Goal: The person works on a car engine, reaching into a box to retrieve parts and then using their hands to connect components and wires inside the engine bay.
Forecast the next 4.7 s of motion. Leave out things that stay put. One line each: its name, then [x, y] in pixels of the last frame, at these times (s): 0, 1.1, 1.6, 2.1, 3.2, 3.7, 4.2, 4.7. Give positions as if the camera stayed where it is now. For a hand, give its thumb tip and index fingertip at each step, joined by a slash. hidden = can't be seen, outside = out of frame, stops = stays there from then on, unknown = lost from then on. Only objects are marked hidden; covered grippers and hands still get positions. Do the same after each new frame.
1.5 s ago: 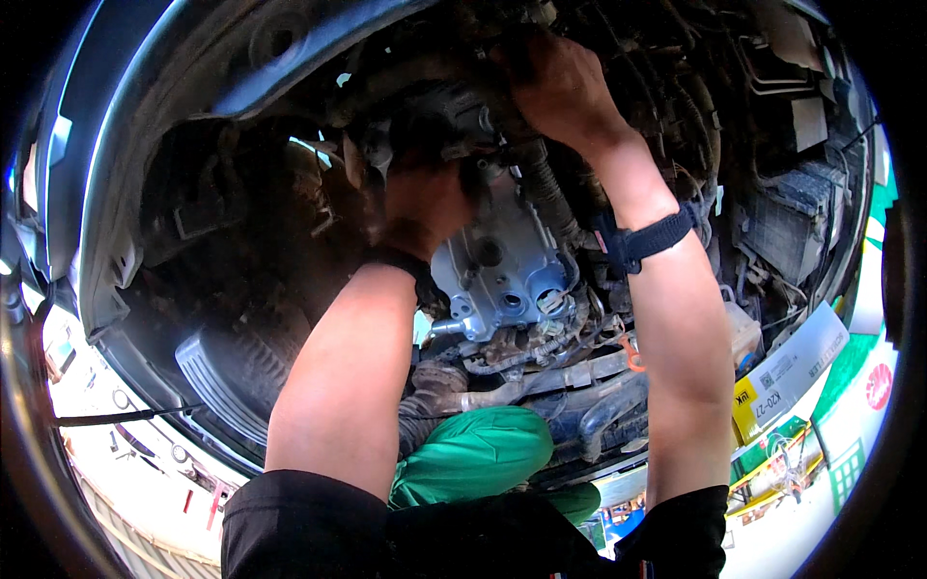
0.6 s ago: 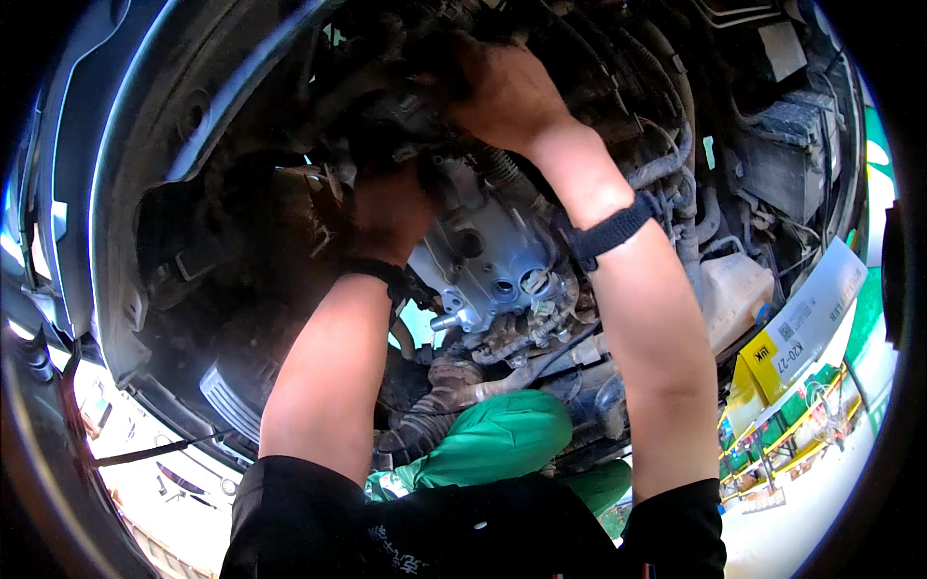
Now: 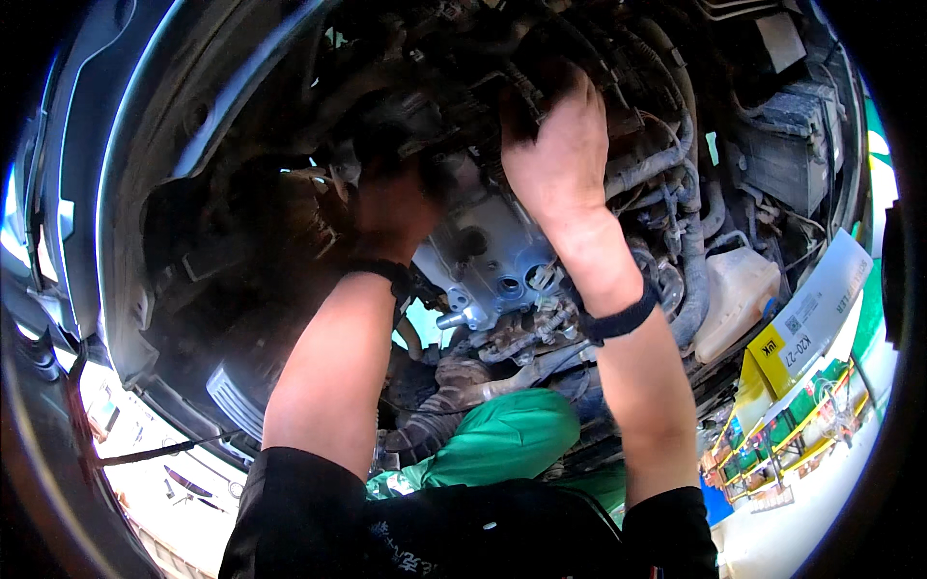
curved black rubber hose: [406, 69] [406, 69] [406, 69] [509, 45] [506, 26] [509, 30] [506, 23] [485, 7]
left hand: [438, 172]/[427, 145] [439, 177]/[424, 168] [395, 162]/[388, 165] [487, 64]/[462, 60] [487, 25]/[470, 41] [496, 25]/[475, 45] [511, 38]/[479, 20] outside
right hand: [501, 95]/[525, 68] [463, 160]/[481, 123] [446, 165]/[460, 126] [440, 167]/[455, 131] [436, 157]/[456, 123] [437, 157]/[453, 123] [437, 151]/[454, 123] [430, 150]/[446, 122]

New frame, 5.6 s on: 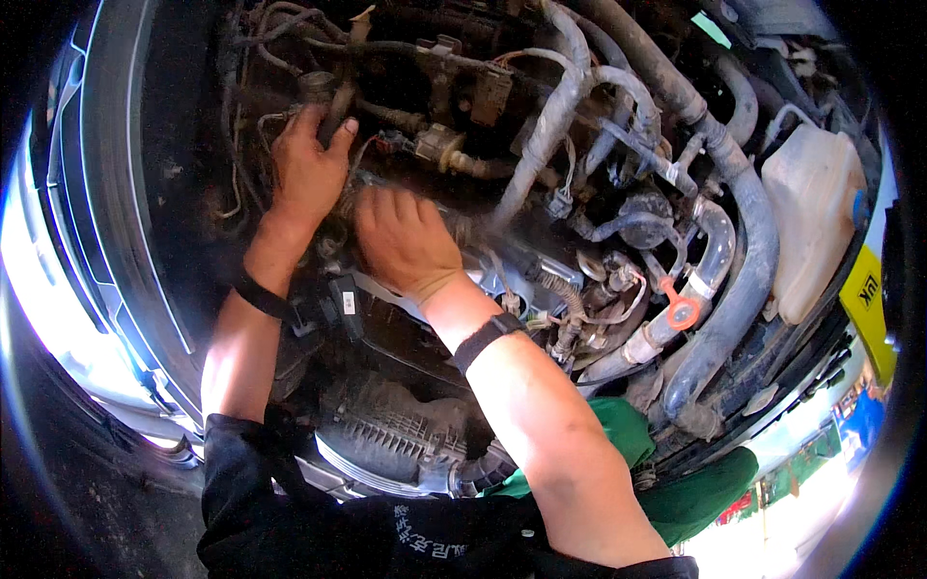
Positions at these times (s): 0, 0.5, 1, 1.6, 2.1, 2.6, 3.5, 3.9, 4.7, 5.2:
curved black rubber hose: [339, 109] [312, 98] [329, 83] [322, 91] [312, 90] [301, 92] [306, 92] [316, 86] [327, 84] [328, 82]
left hand: [345, 118]/[325, 108] [322, 99]/[319, 101] [334, 74]/[334, 94] [304, 72]/[315, 70] [295, 83]/[302, 80] [279, 85]/[288, 81] [277, 88]/[287, 87] [288, 88]/[302, 94] [333, 78]/[321, 110] [345, 87]/[338, 105]

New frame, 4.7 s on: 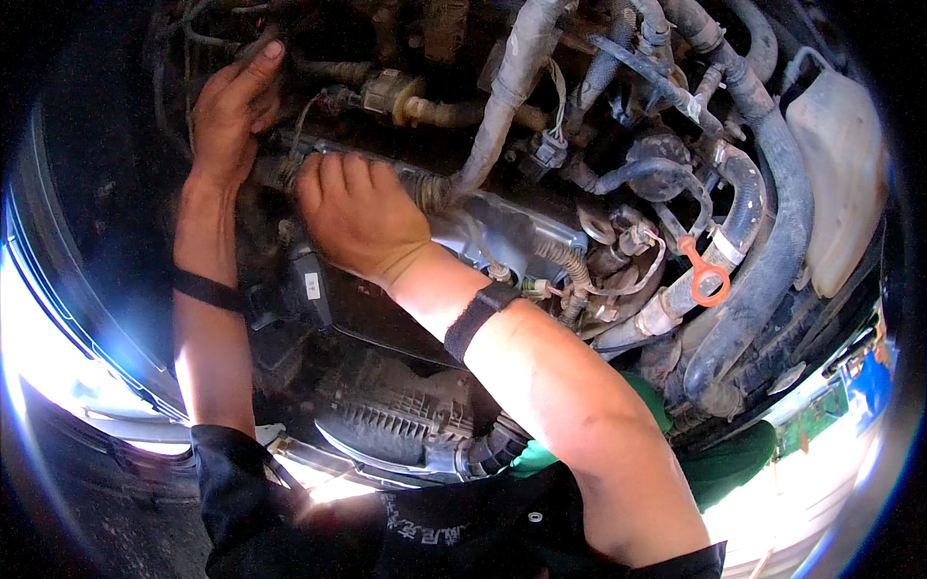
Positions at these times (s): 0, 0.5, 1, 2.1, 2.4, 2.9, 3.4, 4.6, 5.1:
curved black rubber hose: [261, 52] [264, 52] [261, 56] [259, 93] [259, 93] [279, 107] [291, 124] [300, 116] [308, 112]
left hand: [271, 44]/[263, 82] [288, 52]/[286, 73] [289, 64]/[288, 71] [320, 221]/[310, 231] [354, 189]/[319, 216] [353, 194]/[310, 222] [359, 189]/[312, 221] [361, 193]/[320, 235] [352, 220]/[341, 219]
right hand: [322, 200]/[320, 166] [327, 202]/[324, 163] [328, 209]/[324, 166] [339, 199]/[341, 154] [328, 216]/[344, 138] [277, 125]/[304, 100] [297, 109]/[307, 90] [323, 132]/[337, 110] [332, 125]/[338, 105]

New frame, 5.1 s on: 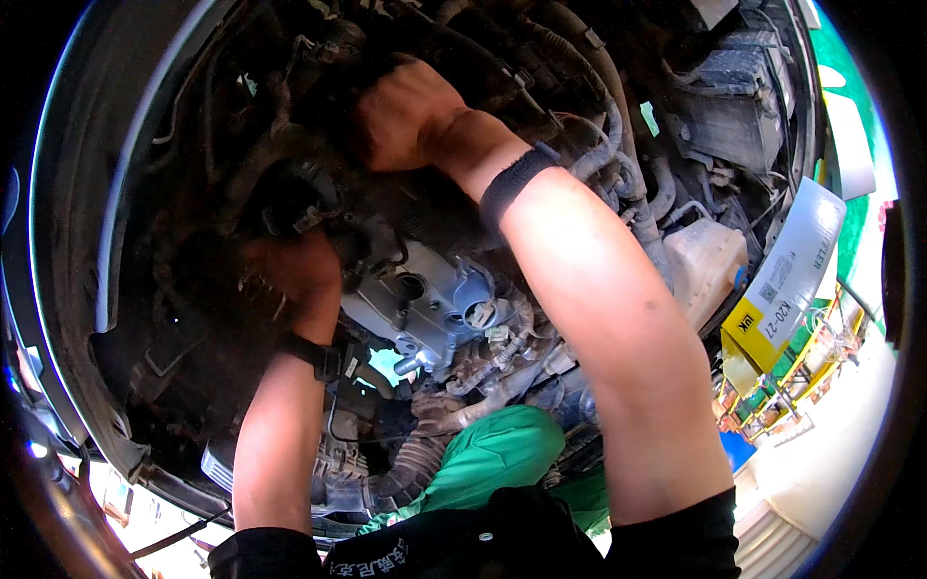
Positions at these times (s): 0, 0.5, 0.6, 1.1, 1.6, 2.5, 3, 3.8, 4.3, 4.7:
curved black rubber hose: [355, 116] [351, 114] [347, 112] [344, 109] [341, 110] [413, 90] [413, 90] [413, 90] [401, 76] [381, 73]
left hand: [286, 232]/[269, 228] [312, 207]/[251, 245] [310, 206]/[247, 242] [309, 212]/[238, 246] [307, 214]/[240, 235] [306, 211]/[250, 246] [301, 216]/[235, 251] [315, 207]/[257, 237] [316, 210]/[258, 225] [316, 202]/[255, 233]
right hand: [368, 139]/[378, 125] [365, 146]/[376, 134] [359, 149]/[370, 130] [355, 134]/[369, 125] [347, 130]/[359, 114] [408, 188]/[422, 166] [399, 129]/[412, 121] [399, 131]/[414, 120] [366, 85]/[368, 94] [342, 63]/[344, 82]

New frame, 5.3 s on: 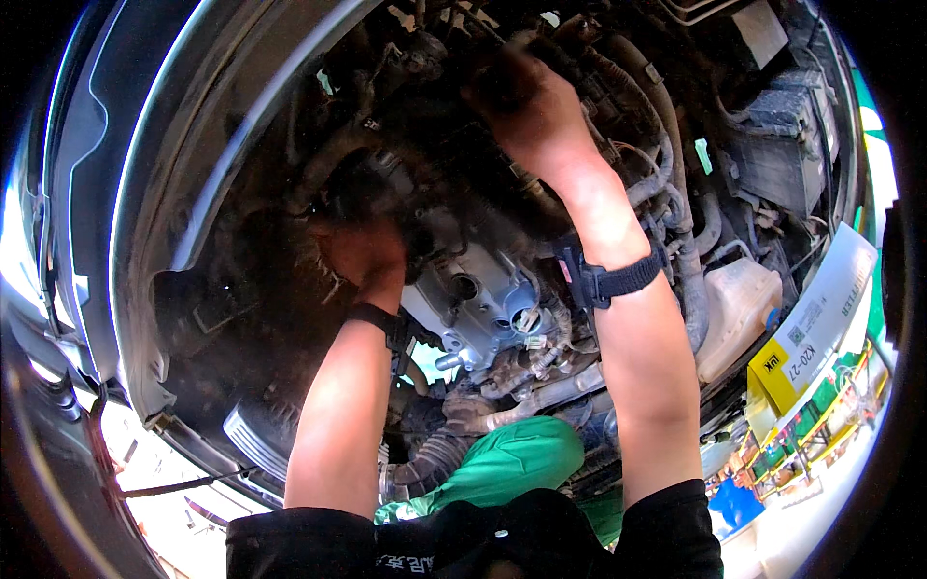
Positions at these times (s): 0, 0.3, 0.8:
curved black rubber hose: [478, 80] [463, 81] [453, 85]
left hand: [374, 195]/[320, 220] [373, 207]/[317, 226] [334, 208]/[305, 205]
right hand: [461, 92]/[477, 60] [434, 107]/[440, 80] [432, 117]/[439, 108]

